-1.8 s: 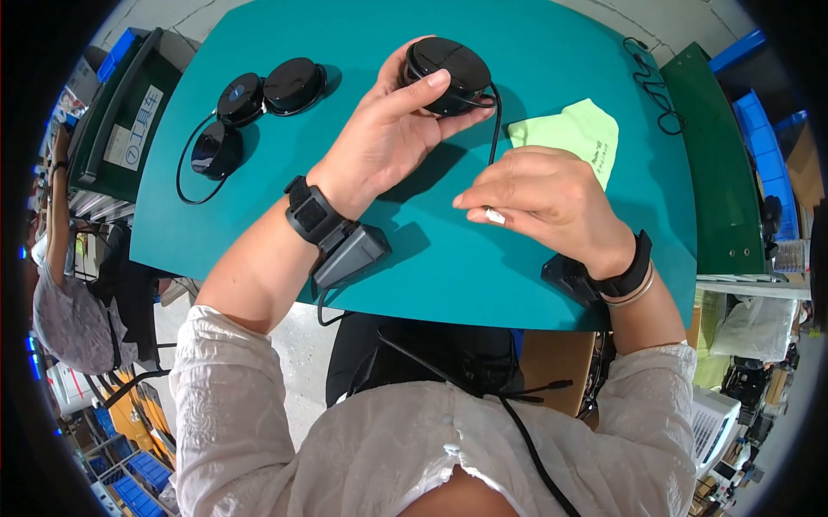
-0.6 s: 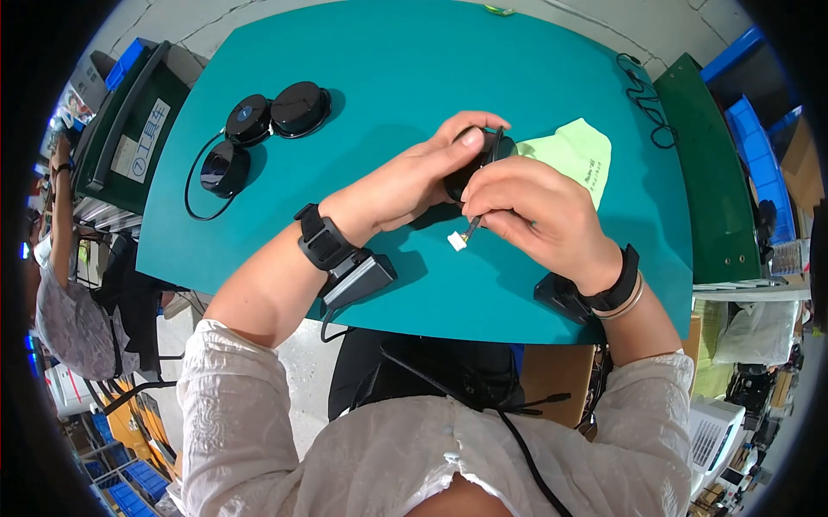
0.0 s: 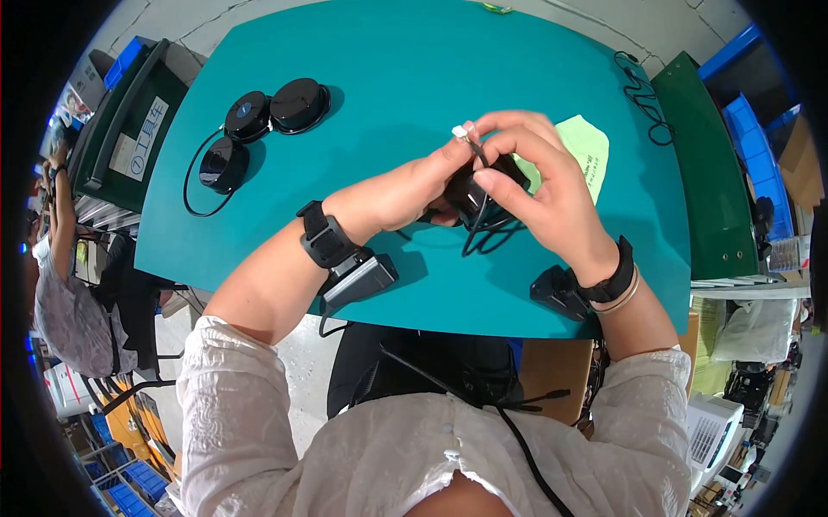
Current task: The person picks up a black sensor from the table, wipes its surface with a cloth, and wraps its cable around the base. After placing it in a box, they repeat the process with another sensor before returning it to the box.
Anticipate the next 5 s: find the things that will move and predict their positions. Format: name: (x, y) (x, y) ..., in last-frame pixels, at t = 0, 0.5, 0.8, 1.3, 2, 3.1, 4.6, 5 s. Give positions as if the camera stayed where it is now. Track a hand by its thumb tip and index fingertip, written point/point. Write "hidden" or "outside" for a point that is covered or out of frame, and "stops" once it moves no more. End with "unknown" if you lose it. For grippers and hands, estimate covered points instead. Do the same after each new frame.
round black sensor with white-plug cable: (486, 191) (509, 188) (497, 179) (488, 217) (692, 375) (627, 333) hidden hidden
round black sensor with white-plug cable: (299, 105) (299, 105) (299, 105) (299, 105) (299, 105) hidden (306, 99) (341, 100)
left hand: (463, 119)/(500, 168) (506, 199)/(505, 164) (485, 144)/(501, 168) (491, 177)/(497, 193) (459, 126)/(478, 141) (380, 98)/(411, 104) (329, 105)/(296, 74) (344, 126)/(314, 61)
right hand: (481, 174)/(490, 159) (516, 126)/(514, 129) (504, 134)/(494, 101) (493, 212)/(467, 150) (704, 382)/(697, 373) (627, 333)/(624, 339) (701, 164)/(684, 146) (538, 102)/(526, 96)

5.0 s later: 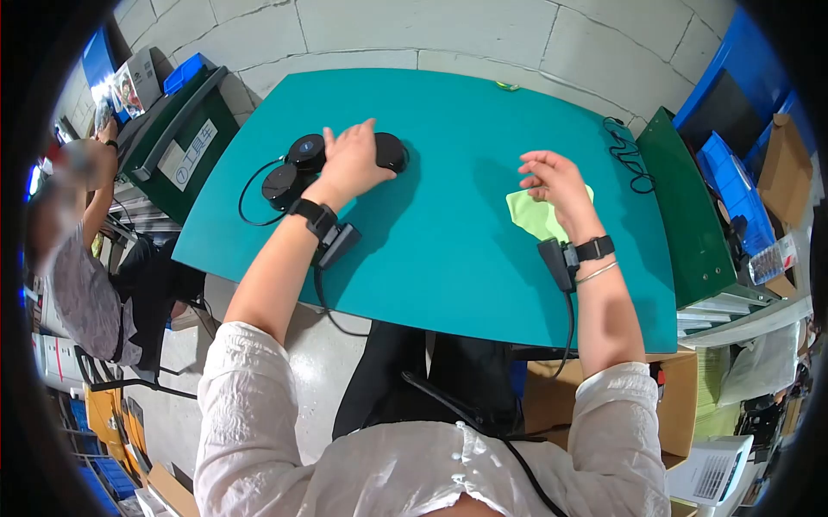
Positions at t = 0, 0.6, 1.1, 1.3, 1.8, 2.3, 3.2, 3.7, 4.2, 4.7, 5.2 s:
round black sensor with white-plug cable: (384, 154) (487, 171) (480, 192) (483, 191) (493, 170) (481, 158) (456, 171) (458, 177) hidden hidden hidden
light green cloth: (541, 215) (541, 215) (541, 215) (541, 215) (541, 215) (541, 215) (541, 209) (519, 168) (458, 190) (466, 176) (466, 177)
left hand: (386, 174)/(368, 119) (484, 196)/(469, 129) (455, 151)/(489, 173) (460, 155)/(491, 174) (463, 152)/(490, 155) (472, 159)/(478, 144) (432, 134)/(476, 145) (437, 138)/(477, 150) (448, 159)/(482, 170) (446, 160)/(481, 171) (446, 152)/(479, 166)
right hand: (533, 161)/(524, 157) (505, 166)/(493, 155) (501, 171)/(483, 166) (504, 169)/(487, 163) (521, 156)/(505, 147) (500, 168)/(496, 152) (532, 206)/(550, 197) (534, 166)/(532, 161) (471, 219)/(453, 169) (476, 219)/(444, 190) (476, 223)/(448, 190)

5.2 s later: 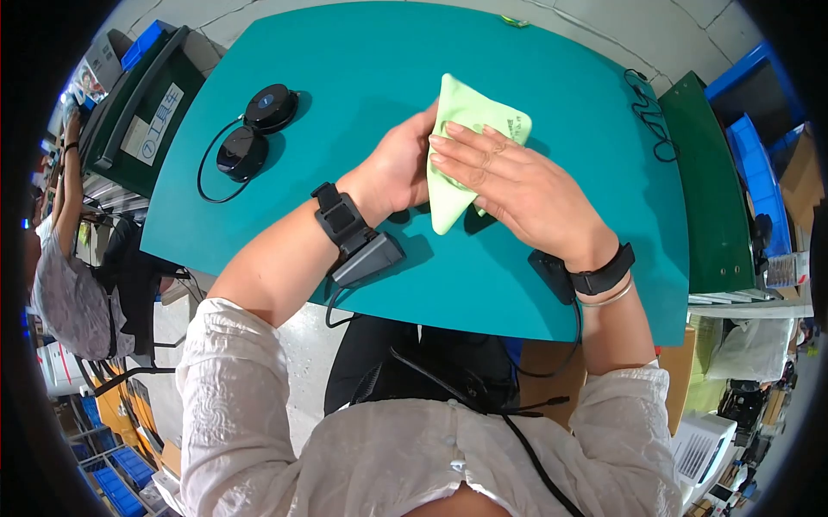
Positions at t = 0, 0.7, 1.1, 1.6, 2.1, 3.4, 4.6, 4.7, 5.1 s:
round black sensor with white-plug cable: hidden (464, 142) (471, 154) (475, 165) (471, 166) (462, 152) (466, 159) stops
light green cloth: (468, 142) (582, 156) stops
left hand: (440, 99)/(482, 117) (436, 84)/(506, 109) (447, 91)/(511, 130) (457, 98)/(515, 146) (456, 99)/(511, 146) (436, 91)/(498, 135) (446, 97)/(505, 146) stops
right hand: (478, 195)/(442, 154) (580, 119)/(572, 87) (525, 124)/(503, 121) (520, 127)/(500, 121) (515, 144)/(510, 126) (519, 157)/(517, 149) (514, 137)/(513, 130) stops

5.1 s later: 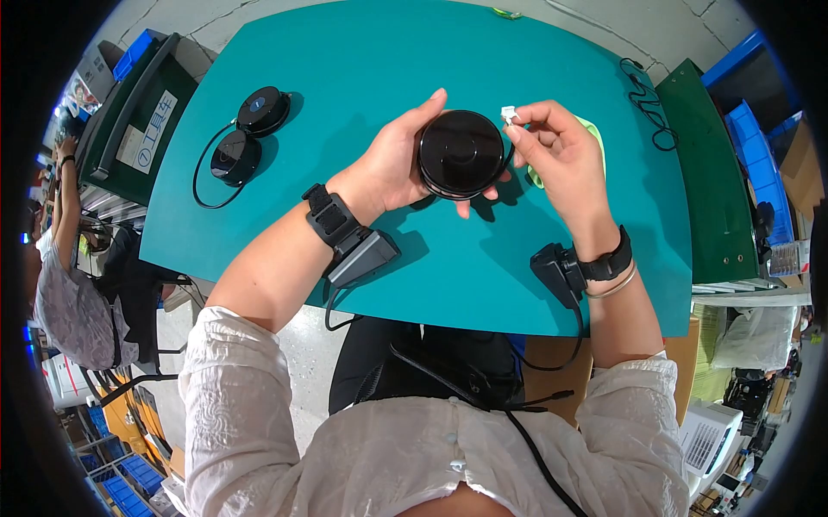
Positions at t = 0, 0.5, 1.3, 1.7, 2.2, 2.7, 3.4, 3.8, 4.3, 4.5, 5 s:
round black sensor with white-plug cable: (461, 154) (455, 146) (456, 149) (461, 156) (481, 153) (623, 132) (628, 367) (636, 343) hidden hidden hidden
left hand: (438, 89)/(498, 136) (428, 82)/(490, 121) (429, 83)/(493, 128) (435, 85)/(498, 136) (436, 85)/(501, 124) (436, 77)/(495, 120) (443, 99)/(467, 118) (422, 94)/(448, 105) (440, 98)/(459, 108) (447, 97)/(470, 115) (441, 105)/(454, 105)
right hand: (508, 131)/(508, 124) (512, 137)/(509, 124) (512, 128)/(512, 115) (508, 129)/(506, 111) (465, 194)/(465, 108) (601, 167)/(623, 98) (627, 362)/(637, 359) (625, 344)/(643, 341) (619, 325)/(632, 320) (628, 331)/(639, 325) (711, 336)/(690, 333)

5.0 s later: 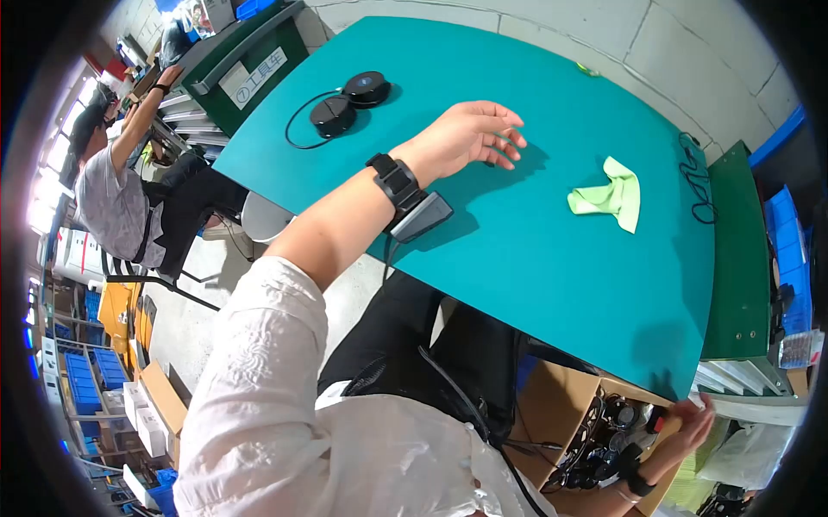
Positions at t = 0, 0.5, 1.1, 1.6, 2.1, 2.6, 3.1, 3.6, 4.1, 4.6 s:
round black sensor with blue label: (366, 89) (416, 86) (504, 91) (547, 126) (529, 138) (517, 120) (519, 124) (525, 134) (513, 129) (502, 125)
light green cloth: (611, 195) (611, 195) (611, 195) (611, 195) (611, 195) (599, 193) (554, 158) (564, 134) (514, 129) (510, 126)
left hand: (509, 120)/(520, 125) (393, 92)/(367, 72) (504, 122)/(492, 49) (538, 147)/(546, 78) (508, 93)/(550, 126) (493, 85)/(539, 110) (501, 93)/(539, 112) (511, 98)/(547, 123) (509, 100)/(543, 123) (493, 90)/(526, 111)
right hand: (709, 408)/(689, 403) (661, 106)/(633, 124) (581, 126)/(574, 125) (545, 139)/(569, 118) (540, 154)/(557, 113) (600, 188)/(616, 185) (572, 141)/(576, 143) (586, 129)/(580, 132) (516, 169)/(515, 122) (518, 174)/(510, 126)

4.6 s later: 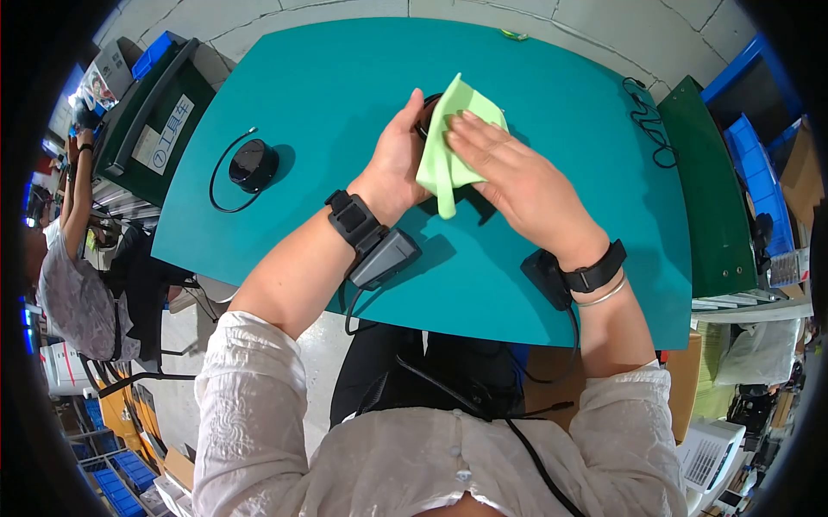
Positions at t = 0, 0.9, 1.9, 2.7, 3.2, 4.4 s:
round black sensor with blue label: (442, 131) hidden hidden (462, 135) (463, 141) (479, 173)
light green cloth: (457, 140) (460, 145) (460, 153) (571, 136) stops
left hand: (422, 92)/(464, 105) (438, 93)/(486, 107) (447, 104)/(491, 119) (426, 82)/(494, 100) (432, 85)/(495, 108) (459, 104)/(512, 152)
right hand: (474, 186)/(455, 135) (465, 197)/(441, 136) (465, 186)/(443, 127) (580, 118)/(601, 89) (513, 147)/(504, 121) (526, 128)/(525, 146)

